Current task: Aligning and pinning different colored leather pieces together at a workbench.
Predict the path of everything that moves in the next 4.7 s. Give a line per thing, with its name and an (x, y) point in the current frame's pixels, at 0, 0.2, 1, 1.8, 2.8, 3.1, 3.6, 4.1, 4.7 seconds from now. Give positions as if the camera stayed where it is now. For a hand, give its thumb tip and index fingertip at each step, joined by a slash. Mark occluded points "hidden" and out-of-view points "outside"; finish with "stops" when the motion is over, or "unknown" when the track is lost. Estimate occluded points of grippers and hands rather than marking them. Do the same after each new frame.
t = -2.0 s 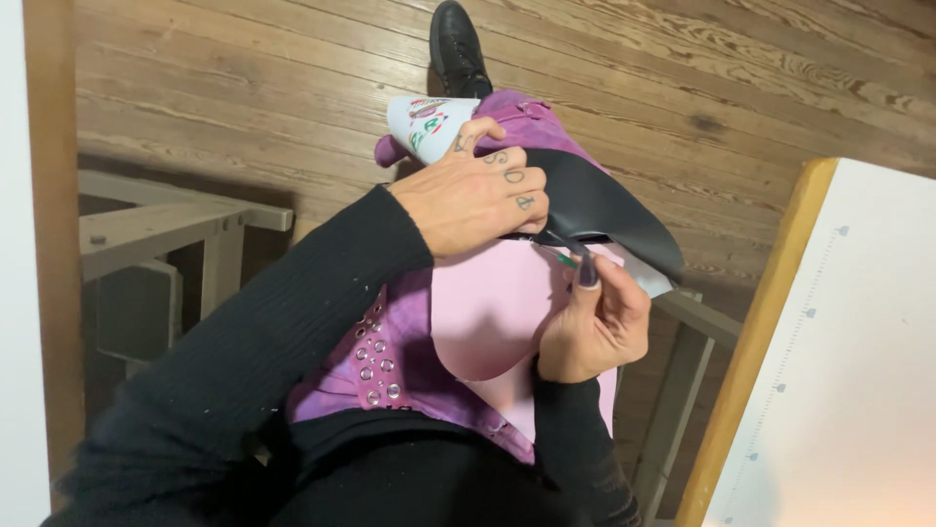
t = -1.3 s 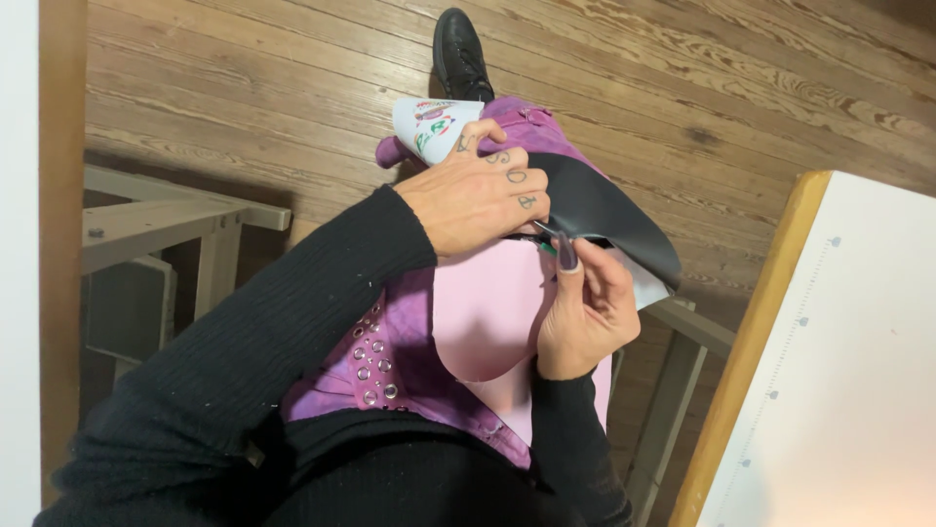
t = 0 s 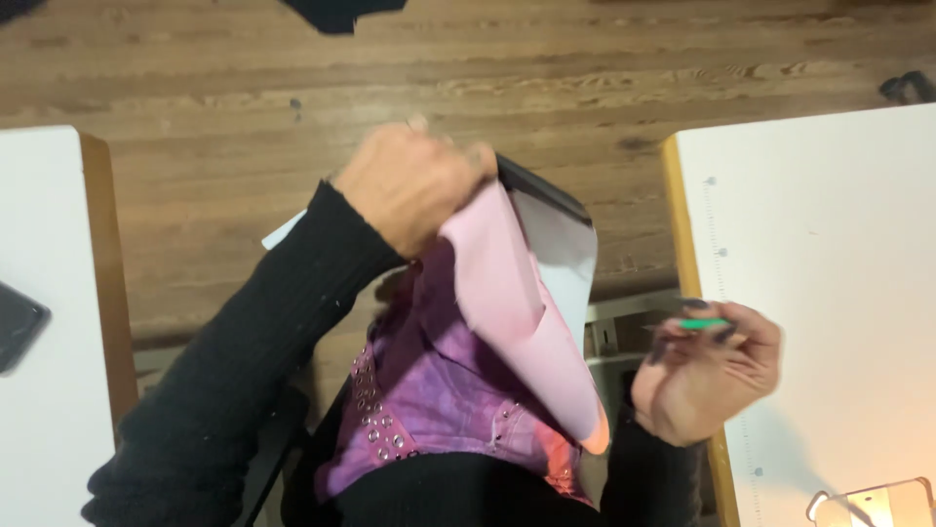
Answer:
sewn pink, black and white leather piece: (519, 263) (562, 164) (516, 212) (498, 256) (506, 220) (516, 196) (505, 200) (492, 211) (472, 209)
green-handled seam ripper: (699, 324) (814, 346) (624, 303) (557, 294) (565, 261) (563, 261) (544, 255) (531, 276) (509, 260)
left hand: (464, 178)/(467, 164) (504, 15)/outside (566, 304)/(577, 284) (465, 155)/(433, 160) (413, 214)/(393, 231) (507, 267)/(505, 228) (488, 264)/(490, 261) (467, 267)/(464, 270) (445, 259)/(443, 262)
right hand: (724, 322)/(723, 316) (868, 360)/(841, 341) (609, 319)/(626, 311) (584, 275)/(572, 283) (594, 239)/(578, 252) (587, 241)/(578, 249) (557, 258)/(564, 248) (549, 262)/(549, 258) (521, 244)/(529, 250)

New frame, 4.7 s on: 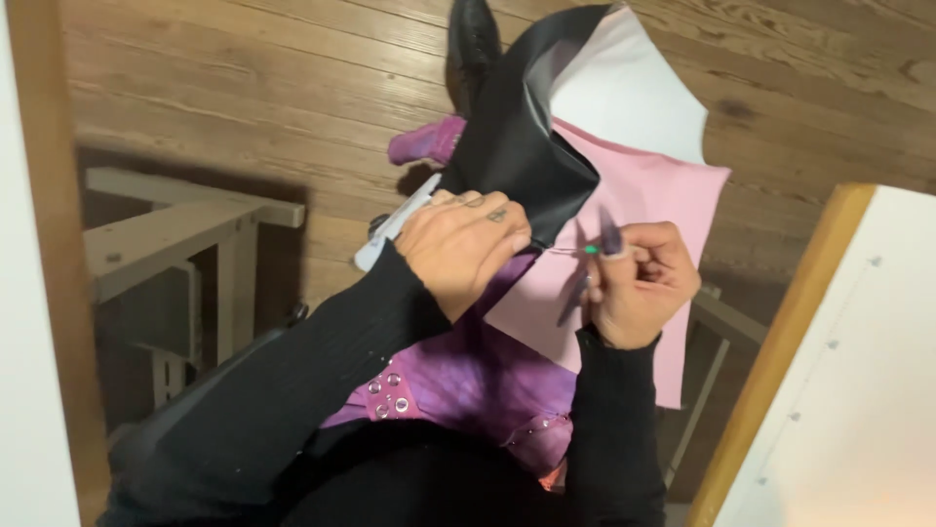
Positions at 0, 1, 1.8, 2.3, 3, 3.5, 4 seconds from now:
green-handled seam ripper: (588, 250) (579, 249) (591, 248) (588, 248) (618, 242) (636, 232) (772, 288)
left hand: (521, 239)/(513, 236) (524, 235)/(516, 236) (519, 225)/(508, 226) (521, 224)/(510, 225) (539, 229)/(524, 212) (548, 233)/(543, 202) (558, 277)/(567, 264)
right hand: (613, 238)/(617, 245) (610, 231)/(601, 238) (613, 235)/(602, 241) (614, 233)/(600, 238) (660, 231)/(636, 237) (679, 229)/(653, 227) (812, 271)/(787, 270)

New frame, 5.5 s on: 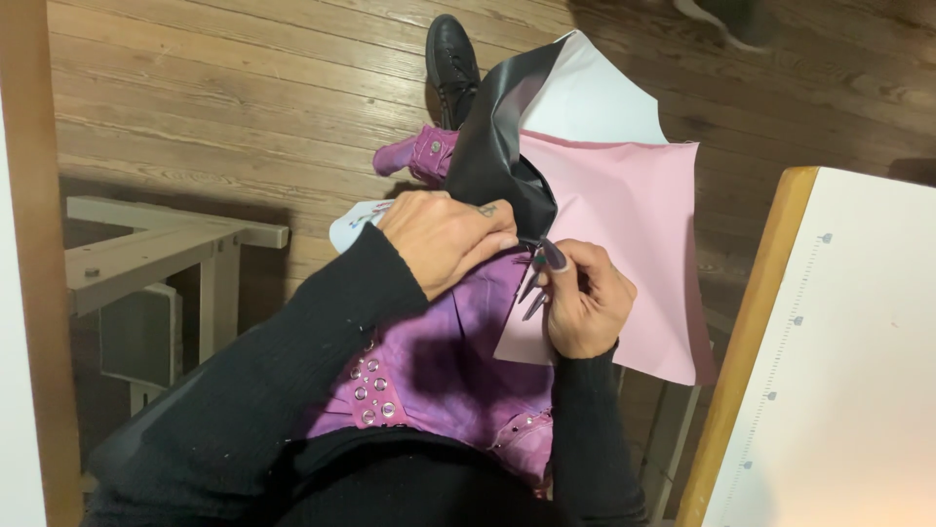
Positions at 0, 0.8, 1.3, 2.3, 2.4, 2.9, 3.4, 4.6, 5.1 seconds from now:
sewn pink, black and white leather piece: (548, 198) (547, 198) (545, 197) (572, 233) (571, 223) (575, 211) (568, 202) (555, 199) (557, 196)
green-handled seam ripper: (544, 250) (561, 256) (556, 255) (717, 357) (714, 358) (594, 250) (575, 259) (556, 244) (582, 243)
left hand: (509, 237)/(495, 237) (503, 234)/(488, 235) (503, 233)/(487, 235) (579, 281)/(591, 268) (534, 270)/(547, 256) (537, 238)/(542, 227) (541, 231)/(526, 227) (530, 225)/(507, 224) (528, 223)/(505, 220)
right hand: (554, 244)/(546, 258) (588, 254)/(575, 255) (573, 247)/(562, 254) (760, 342)/(731, 341) (751, 341)/(726, 341) (624, 242)/(605, 244) (615, 250)/(599, 250) (580, 233)/(570, 239) (612, 234)/(593, 242)

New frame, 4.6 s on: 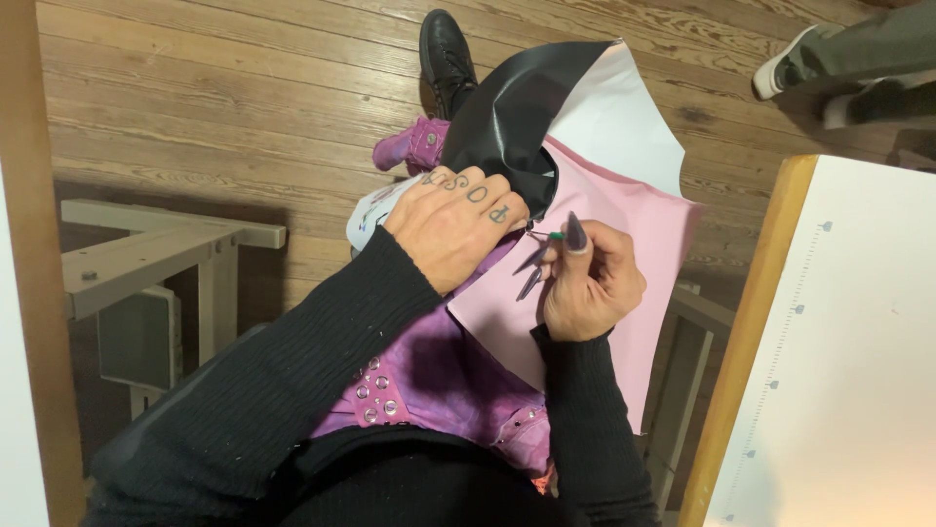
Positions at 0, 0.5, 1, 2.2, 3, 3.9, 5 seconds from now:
green-handled seam ripper: (554, 236) (580, 235) (553, 236) (553, 234) (559, 231) stops
right hand: (578, 225)/(568, 230) (611, 225)/(591, 233) (573, 230)/(563, 235) (566, 223)/(561, 234) (585, 221)/(578, 224) stops

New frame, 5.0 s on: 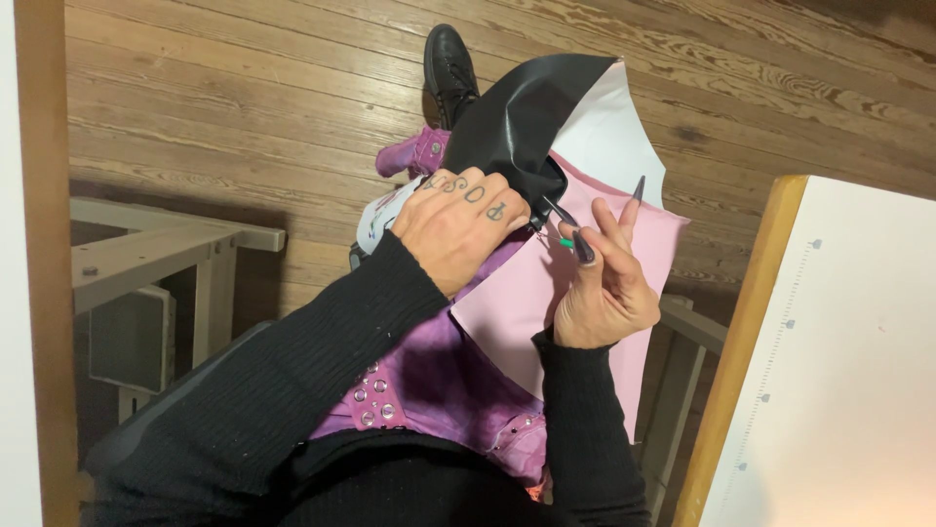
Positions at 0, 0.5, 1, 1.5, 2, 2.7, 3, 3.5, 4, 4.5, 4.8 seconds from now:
sewn pink, black and white leather piece: (550, 196) (551, 197) (552, 197) (550, 196) (550, 196) (552, 194) (549, 196) (550, 197) (540, 204) (562, 220) (570, 221)
green-handled seam ripper: (565, 243) (573, 237) (557, 232) (579, 243) (571, 240) (541, 241) (573, 238) (568, 239) (595, 241) (622, 296) (658, 255)
left hand: (529, 214)/(507, 215) (530, 203)/(506, 206) (531, 206)/(506, 212) (524, 198)/(502, 200) (523, 198)/(500, 206) (523, 195)/(506, 198) (519, 194)/(504, 193) (516, 197)/(502, 198) (532, 214)/(510, 193) (574, 248)/(565, 228) (588, 282)/(585, 264)
right hand: (583, 235)/(583, 229) (584, 228)/(584, 221) (565, 226)/(567, 223) (592, 237)/(591, 228) (585, 233)/(588, 227) (549, 237)/(557, 226) (587, 234)/(590, 223) (580, 230)/(586, 224) (621, 249)/(606, 230) (646, 292)/(627, 278) (686, 259)/(659, 244)

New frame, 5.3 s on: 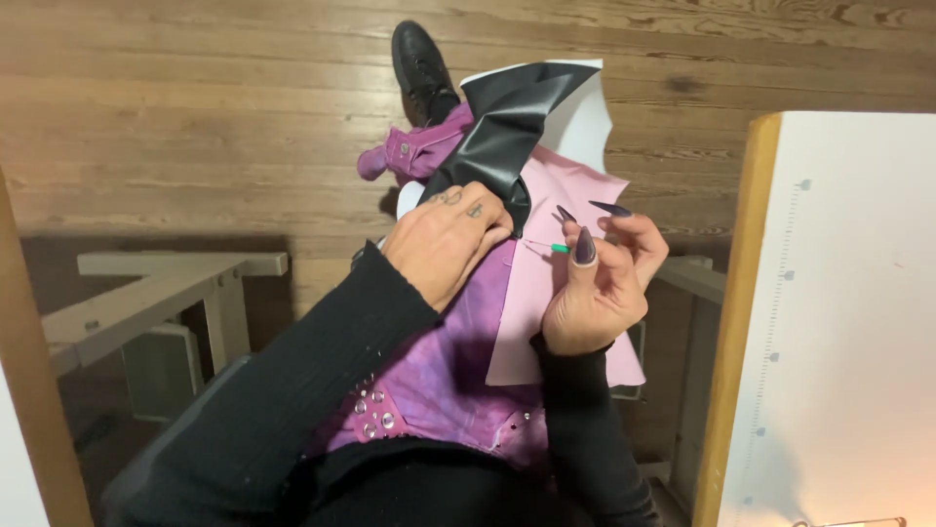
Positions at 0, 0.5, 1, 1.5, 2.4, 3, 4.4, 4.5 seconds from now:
sewn pink, black and white leather piece: (529, 198) (496, 194) (487, 185) (485, 186) (486, 185) (483, 184) (494, 184) (492, 190)
green-handled seam ripper: (557, 249) (564, 241) (516, 232) (509, 231) (529, 229) (510, 226) stops
left hand: (514, 230)/(500, 225) (482, 226)/(475, 224) (475, 215)/(466, 215) (474, 212)/(464, 215) (462, 199)/(454, 203) (460, 200)/(452, 205) (486, 201)/(474, 200) (486, 201)/(474, 201)
right hand: (575, 233)/(570, 234) (586, 216)/(585, 233) (533, 213)/(530, 215) (523, 214)/(518, 216) (549, 213)/(540, 211) (527, 212)/(526, 210) (542, 208)/(533, 210) (535, 208)/(530, 211)

